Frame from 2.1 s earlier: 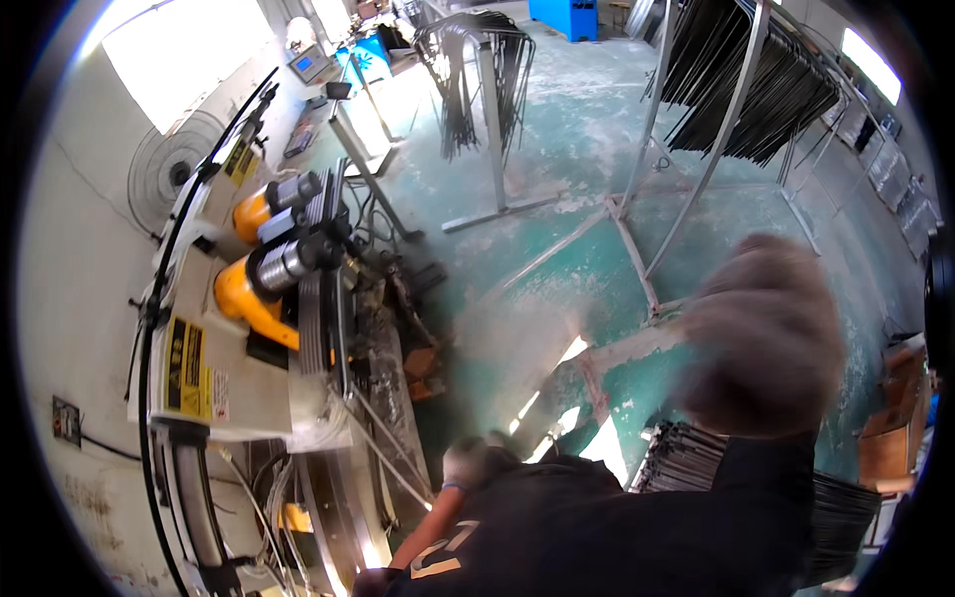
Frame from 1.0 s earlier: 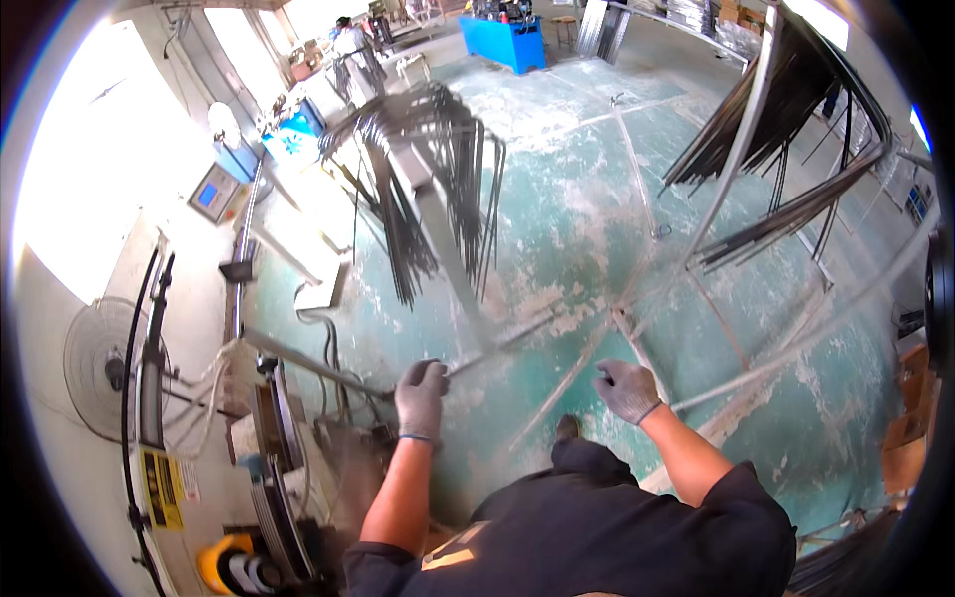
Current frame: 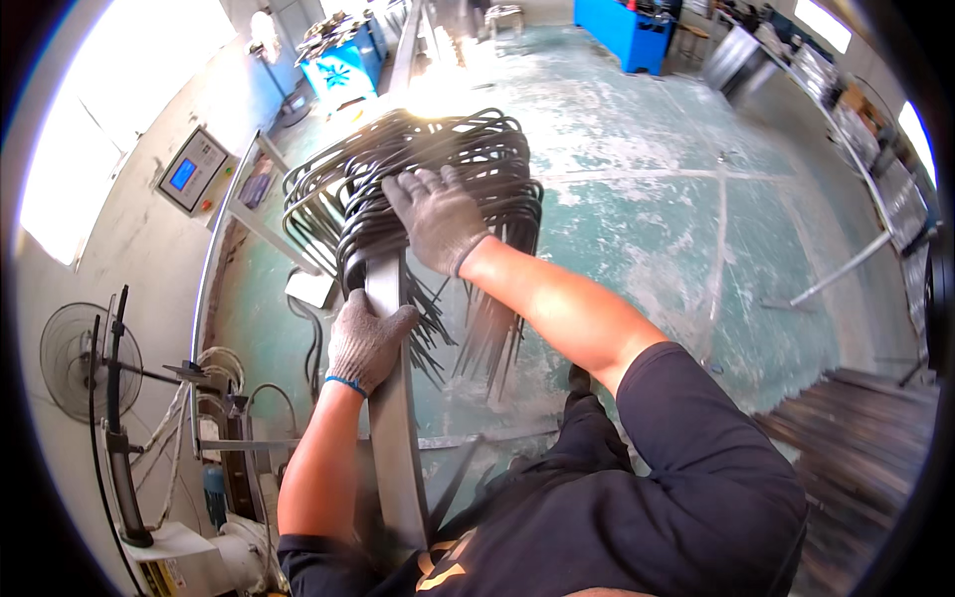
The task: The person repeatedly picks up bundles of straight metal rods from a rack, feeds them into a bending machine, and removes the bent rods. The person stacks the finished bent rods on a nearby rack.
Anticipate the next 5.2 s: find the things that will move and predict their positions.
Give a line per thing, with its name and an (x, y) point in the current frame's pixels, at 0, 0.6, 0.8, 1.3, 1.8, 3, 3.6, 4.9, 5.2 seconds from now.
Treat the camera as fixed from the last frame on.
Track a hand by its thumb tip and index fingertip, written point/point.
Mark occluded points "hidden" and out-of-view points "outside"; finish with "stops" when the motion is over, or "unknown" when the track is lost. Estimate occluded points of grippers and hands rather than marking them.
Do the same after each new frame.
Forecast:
large bundle of U-shaped bent rods: (418, 187) (396, 141) (401, 112) (412, 80) (419, 61) (436, 78) (437, 59) (427, 27) (425, 22)
left hand: (409, 316)/(374, 314) (391, 221)/(364, 225) (391, 166)/(372, 175) (345, 75)/(344, 85) (330, 59)/(332, 70) (360, 19)/(359, 29) (386, 4)/(391, 9) (414, 25)/(410, 34) (416, 20)/(414, 24)
right hand: (411, 213)/(394, 175) (402, 110)/(392, 95) (408, 77)/(400, 66) (418, 46)/(409, 39) (419, 22)/(413, 15) (475, 1)/(476, 9) outside (443, 10)/(440, 14) (446, 7)/(442, 13)

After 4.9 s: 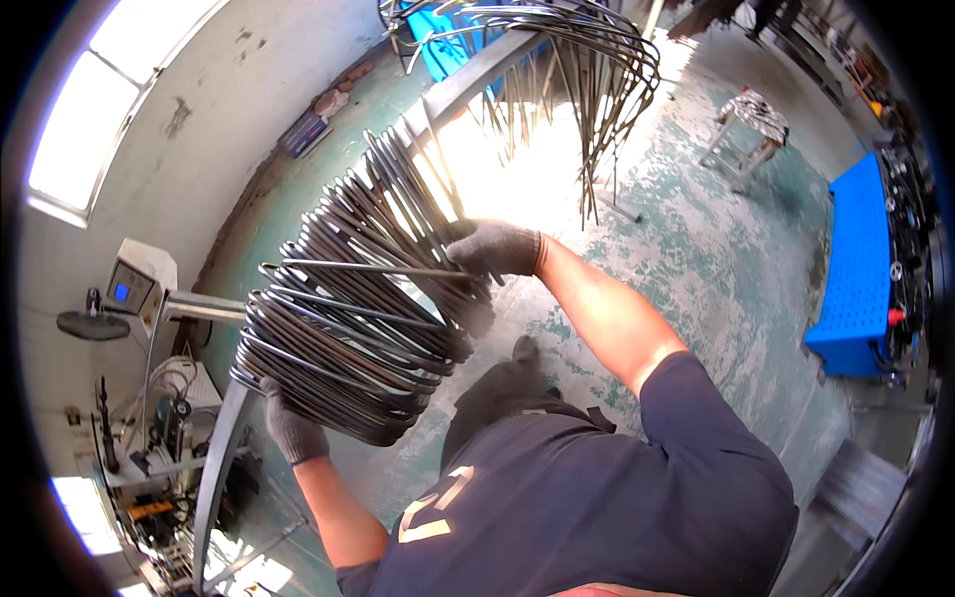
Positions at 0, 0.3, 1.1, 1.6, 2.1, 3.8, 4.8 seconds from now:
large bundle of U-shaped bent rods: (366, 298) (382, 244) (457, 165) (446, 196) (460, 174) (431, 244) hidden
small loose bundle of U-shaped bent rods: (575, 52) (575, 52) (559, 49) (545, 91) (564, 69) hidden hidden
left hand: (262, 383)/(273, 365) (290, 335)/(308, 312) (358, 233)/(375, 218) (360, 240)/(381, 240) (374, 215)/(390, 223) (435, 387)/(442, 394) outside
right hand: (446, 253)/(440, 252) (470, 237)/(459, 238) outside/(583, 2) (579, 76)/(558, 83) (615, 26)/(590, 46) (407, 319)/(387, 311) outside

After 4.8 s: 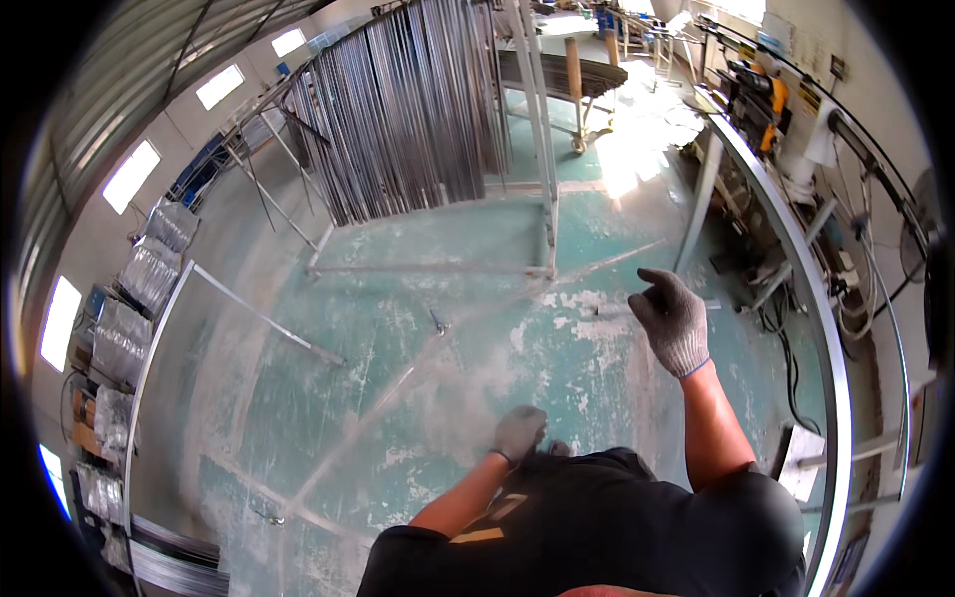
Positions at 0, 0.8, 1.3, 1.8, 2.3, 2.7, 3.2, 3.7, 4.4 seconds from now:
bunch of long hooked metal rods: (480, 97) (457, 54) (412, 45) (383, 42) (354, 67) (329, 77) (315, 86) (308, 94) hidden
left hand: (543, 414)/(543, 419) (438, 275)/(440, 279) (343, 194)/(345, 195) (371, 44)/(368, 41) (374, 50)/(371, 46) (339, 87)/(337, 83) (327, 103)/(324, 100) (324, 112)/(321, 109) (388, 185)/(389, 190)
right hand: (639, 300)/(646, 274) (450, 16)/(473, 3) (424, 22)/(436, 18) (383, 43)/(392, 35) (342, 68)/(350, 62) (321, 79)/(328, 74) (308, 90)/(314, 85) (298, 95)/(305, 91) (405, 171)/(417, 172)

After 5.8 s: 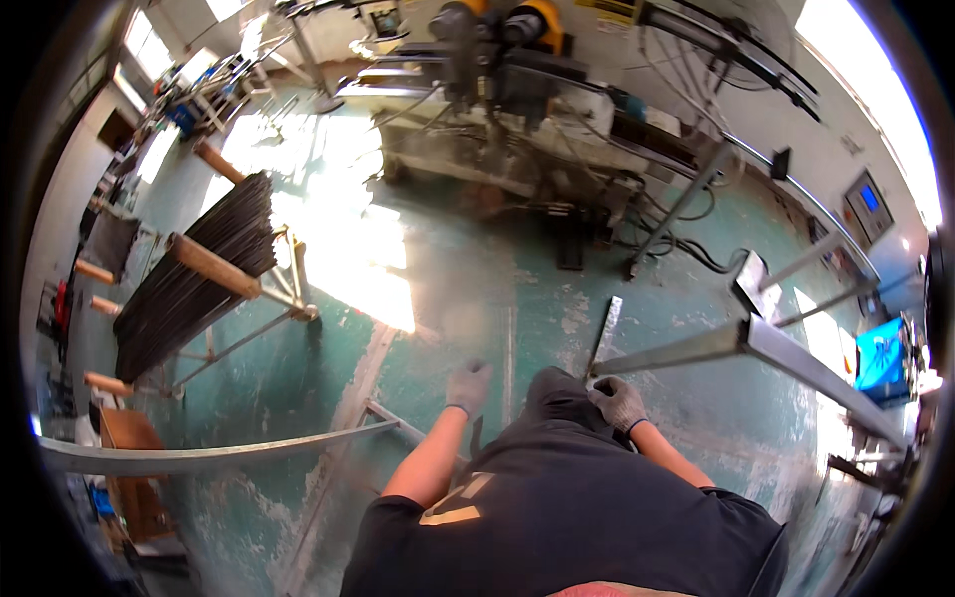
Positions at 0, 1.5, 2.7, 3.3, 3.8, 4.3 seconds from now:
small bundle of long dark metal rods: hidden hidden (194, 252) (202, 237) (236, 218) (292, 140)
left hand: (487, 368)/(485, 366) (170, 228)/(173, 228) (171, 235)/(170, 235) (215, 221)/(217, 222) (229, 211)/(230, 211) (239, 128)/(243, 126)
right hand: (594, 394)/(600, 388) (253, 240)/(250, 225) (237, 229)/(243, 231) (258, 200)/(269, 195) (353, 155)/(355, 150) (425, 144)/(426, 144)

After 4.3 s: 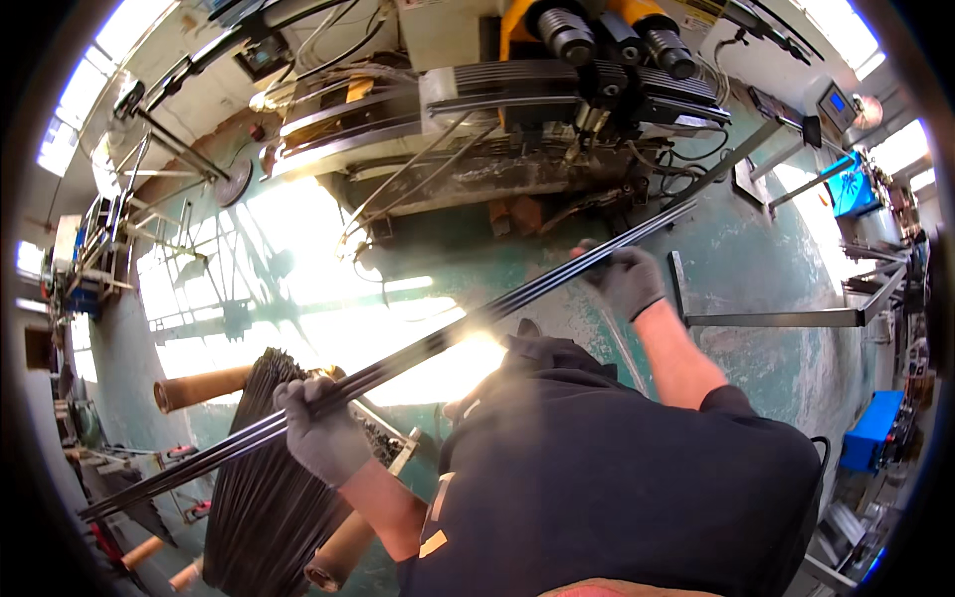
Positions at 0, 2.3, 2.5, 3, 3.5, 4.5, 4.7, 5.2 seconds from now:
small bundle of long dark metal rods: (425, 351) (626, 89) (620, 81) (615, 61) (577, 67) (366, 19) (373, 22) (433, 12)
left hand: (281, 396)/(284, 383) (364, 91)/(377, 90) (386, 85)/(394, 84) (374, 82)/(388, 79) (380, 82)/(400, 78) (190, 179)/(207, 167) stops
right hand: (620, 249)/(607, 242) (637, 87)/(622, 98) (640, 87)/(624, 96) (635, 167)/(621, 173) (602, 154)/(593, 161) (567, 270)/(567, 279) (561, 250)/(557, 261) (529, 236)/(526, 250)

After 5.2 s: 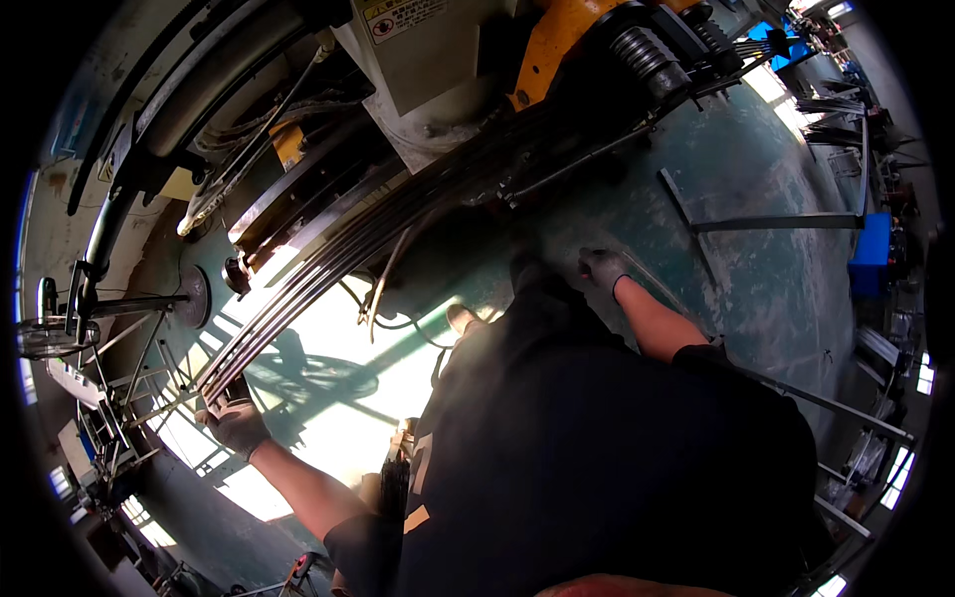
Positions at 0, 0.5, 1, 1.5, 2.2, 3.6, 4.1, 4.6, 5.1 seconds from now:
small bundle of long dark metal rods: (575, 119) (647, 77) (647, 77) (647, 77) (672, 65) (648, 62) (640, 61) (649, 64) (640, 63)
left hand: (194, 410)/(202, 378) (410, 312)/(398, 309) (435, 278)/(434, 277) (394, 262)/(406, 256) (224, 230)/(252, 158) unknown
right hand: (581, 252)/(581, 265) (602, 230)/(606, 232) (619, 234)/(622, 247) (640, 183)/(636, 194) (679, 83)/(662, 80) (659, 43)/(650, 45) (655, 42)/(647, 45) (658, 43)/(649, 47) (639, 60)/(631, 61)

